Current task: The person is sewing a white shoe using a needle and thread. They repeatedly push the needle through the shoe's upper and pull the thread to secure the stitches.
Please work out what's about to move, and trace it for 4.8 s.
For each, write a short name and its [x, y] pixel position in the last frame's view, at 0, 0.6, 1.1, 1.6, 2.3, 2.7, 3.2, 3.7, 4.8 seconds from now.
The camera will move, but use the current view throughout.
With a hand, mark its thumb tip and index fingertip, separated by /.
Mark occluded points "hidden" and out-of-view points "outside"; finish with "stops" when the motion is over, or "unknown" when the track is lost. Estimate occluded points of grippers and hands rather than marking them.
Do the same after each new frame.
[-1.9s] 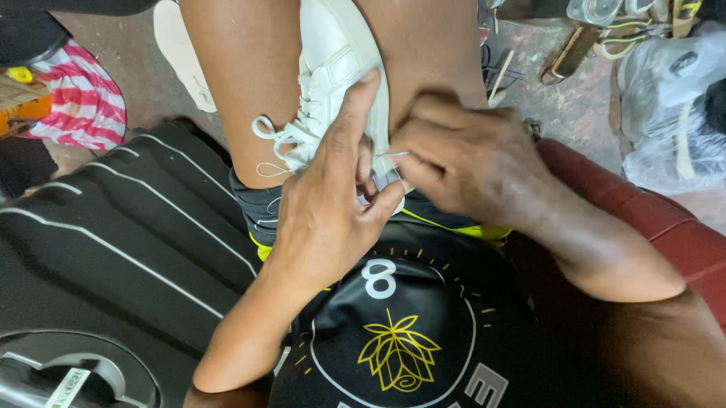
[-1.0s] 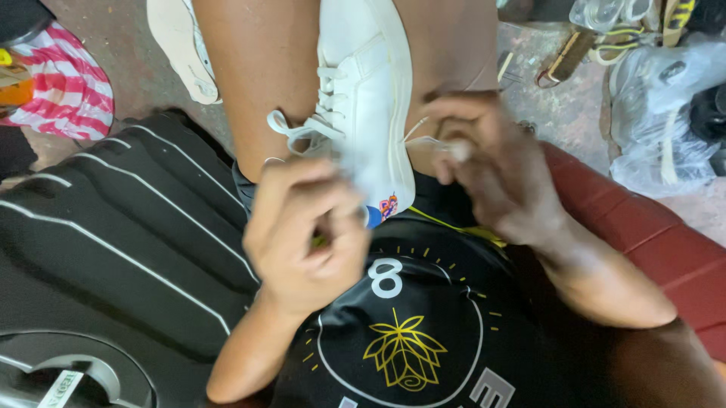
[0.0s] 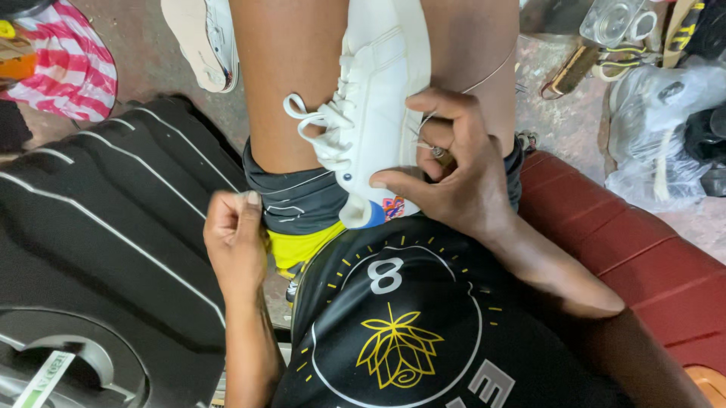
white sneaker: [381, 108] [386, 104] [390, 98] [374, 80] [381, 102] [372, 110] [381, 97] [387, 88] [391, 105]
wooden-handled sewing awl: [434, 151] [483, 131] [541, 113] [415, 144] [595, 99] [435, 146] [425, 130] [413, 125] [437, 127]
white sewing thread: [427, 127] [448, 122] [464, 132] [441, 75] [475, 110] [478, 104] [478, 104] [478, 104] [328, 198]
left hand: [254, 194]/[250, 217] [374, 169]/[371, 171] [367, 170]/[366, 139] [372, 170]/[373, 149] [385, 168]/[384, 142] [367, 172]/[366, 137] [388, 168]/[387, 143] [393, 159]/[391, 142] [314, 207]/[314, 213]
right hand: [377, 177]/[420, 103] [433, 195]/[474, 84] [497, 125]/[499, 144] [373, 125]/[396, 134] [616, 68]/[571, 81] [454, 156]/[443, 134] [450, 149]/[434, 122] [426, 136]/[432, 135] [434, 129]/[434, 116]

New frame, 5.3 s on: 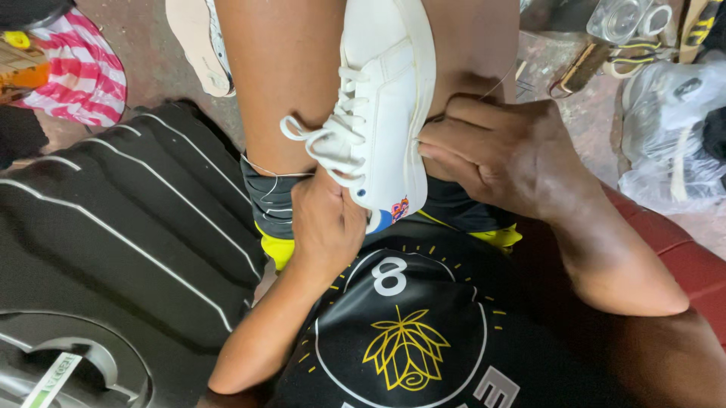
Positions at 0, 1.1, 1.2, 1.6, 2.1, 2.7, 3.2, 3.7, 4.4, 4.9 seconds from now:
white sneaker: [383, 111] [386, 120] [388, 115] [376, 117] [385, 88] [384, 94] [382, 91] [386, 80] [398, 115] [403, 116]
wooden-handled sewing awl: [419, 139] [423, 144] [431, 140] [539, 121] [481, 154] [505, 161] [478, 165] [451, 168] [466, 147] [471, 145]
white sewing thread: [272, 173] [266, 174] [430, 136] [454, 126] [457, 123] [448, 175] [464, 121] [432, 147] [447, 140] [445, 143]
left hand: [358, 169]/[362, 156] [377, 172]/[377, 163] [373, 171]/[375, 162] [339, 188]/[343, 164] [439, 154]/[447, 134] [423, 178]/[441, 99] [439, 187]/[417, 68] [409, 171]/[381, 83] [298, 187]/[295, 210] [310, 213]/[298, 213]
right hand: [425, 157]/[433, 142] [423, 154]/[460, 148] [415, 149]/[473, 154] [504, 118]/[555, 128] [477, 159]/[504, 148] [467, 186]/[481, 171] [550, 114]/[555, 99] [461, 158]/[458, 118] [398, 172]/[447, 91] [405, 169]/[450, 98]

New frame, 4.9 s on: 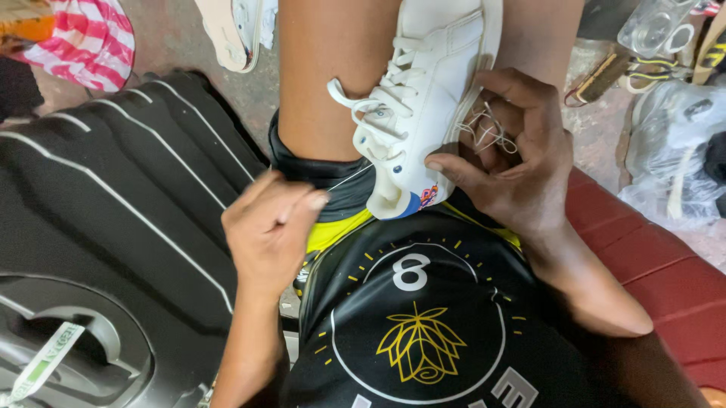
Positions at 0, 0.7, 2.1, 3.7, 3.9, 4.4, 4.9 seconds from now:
white sneaker: [433, 100] [417, 104] [416, 93] [406, 99] [403, 99] [412, 90] [417, 80]
wooden-handled sewing awl: [503, 136] [486, 145] hidden hidden [571, 98] [468, 114] [455, 106]
white sewing thread: [479, 130] [297, 183] [491, 112] [572, 76] stops
left hand: [325, 195]/[312, 194] [237, 197]/[219, 231] [392, 161]/[397, 124] [405, 170]/[404, 141] [404, 166]/[403, 135] [419, 160]/[418, 134] [425, 152]/[422, 130]
right hand: [428, 157]/[488, 84] [417, 152]/[473, 84] [461, 164]/[493, 97] outside [585, 128]/[575, 108] [492, 136]/[479, 106] [471, 127]/[469, 115]

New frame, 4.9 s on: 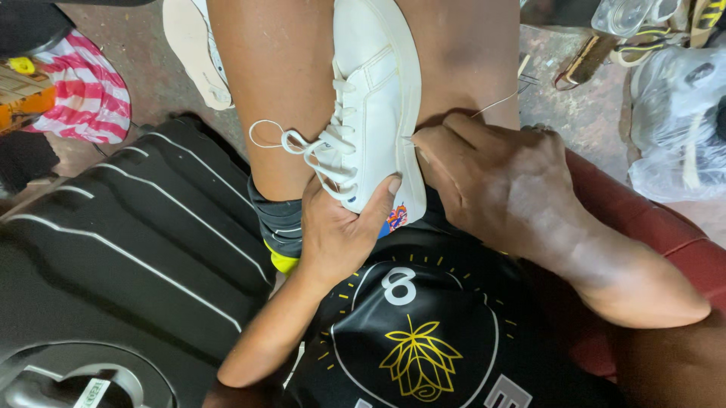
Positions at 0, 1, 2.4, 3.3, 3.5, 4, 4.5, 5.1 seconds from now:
white sneaker: [374, 116] [395, 124] [370, 127] [375, 127] [365, 106] [364, 69] [393, 126] [371, 123]
wooden-handled sewing awl: [411, 138] [472, 147] [417, 153] [411, 154] [418, 158] [433, 169] [448, 180] [416, 141]
white sewing thread: [493, 104] [305, 205] [498, 98] [274, 216] [279, 221] [291, 211] [294, 210] [272, 217]
left hand: [393, 181]/[388, 161] [311, 222]/[273, 186] [368, 175]/[366, 156] [371, 173]/[371, 160] [374, 173]/[375, 161] [374, 167]/[377, 151] [367, 163]/[374, 143] [353, 165]/[359, 162]
right hand: [429, 155]/[425, 145] [443, 143]/[450, 137] [422, 162]/[430, 152] [411, 175]/[427, 153] [337, 224]/[350, 182] [307, 193]/[291, 173] [404, 190]/[421, 138] [433, 145]/[431, 147]

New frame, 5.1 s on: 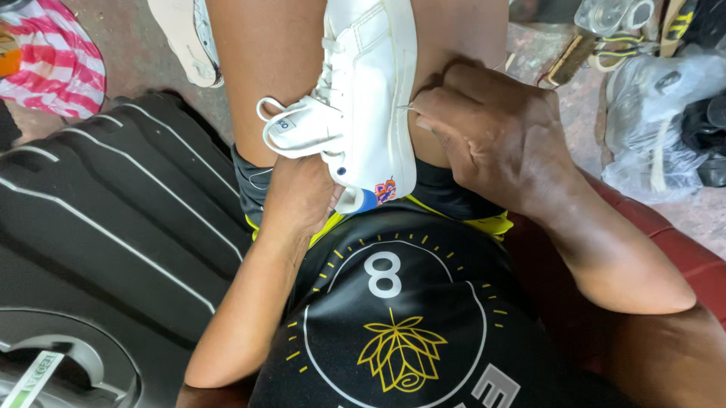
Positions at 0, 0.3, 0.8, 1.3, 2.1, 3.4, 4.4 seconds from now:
white sneaker: [365, 96] [360, 95] [364, 100] [358, 98] [399, 74] [368, 63] [383, 93]
wooden-handled sewing awl: [413, 108] [408, 103] [408, 111] [525, 107] [488, 88] [446, 143] [459, 113]
white sewing thread: [255, 187] [401, 103] [401, 111] [438, 103] [460, 105] [430, 117] [268, 176]
left hand: [344, 140]/[351, 137] [340, 141]/[344, 125] [349, 144]/[356, 124] [319, 184]/[316, 164] [395, 136]/[395, 109] [417, 162]/[397, 75] [230, 195]/[232, 232]
right hand: [431, 114]/[429, 115] [426, 110]/[421, 102] [392, 124]/[424, 112] [484, 104]/[534, 116] [442, 134]/[459, 107] [473, 129]/[467, 98] [387, 137]/[439, 58]

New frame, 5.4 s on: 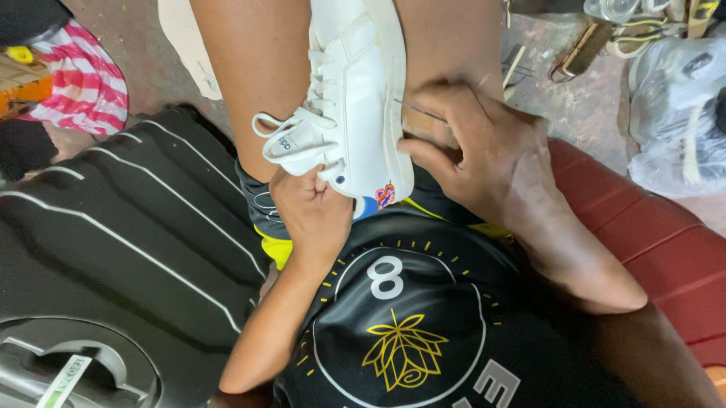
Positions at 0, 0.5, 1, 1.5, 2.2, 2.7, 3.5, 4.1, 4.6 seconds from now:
white sneaker: [357, 102] [358, 104] [349, 99] [346, 104] [352, 107] [358, 103] [369, 108] [375, 108] [362, 107]
wooden-handled sewing awl: [429, 114] [490, 104] [399, 121] [585, 27] [406, 118] [399, 108] [445, 128] [452, 108] [416, 119]
white sewing thread: [404, 125] [437, 116] [433, 55] [454, 112] [479, 72] [479, 72] [232, 191] [280, 195] [220, 199]
left hand: [342, 164]/[343, 149] [359, 168]/[356, 149] [343, 181]/[349, 159] [364, 170]/[360, 143] [368, 167]/[362, 136] [373, 161]/[370, 141] [195, 211]/[206, 213] [294, 201]/[288, 201] [328, 172]/[348, 180]
right hand: [404, 149]/[432, 105] [423, 113]/[440, 125] [354, 96]/[380, 109] [580, 41]/[552, 35] [432, 137]/[410, 104] [437, 121]/[420, 110] [413, 116]/[423, 113] [426, 114]/[434, 104] [411, 129]/[408, 113]

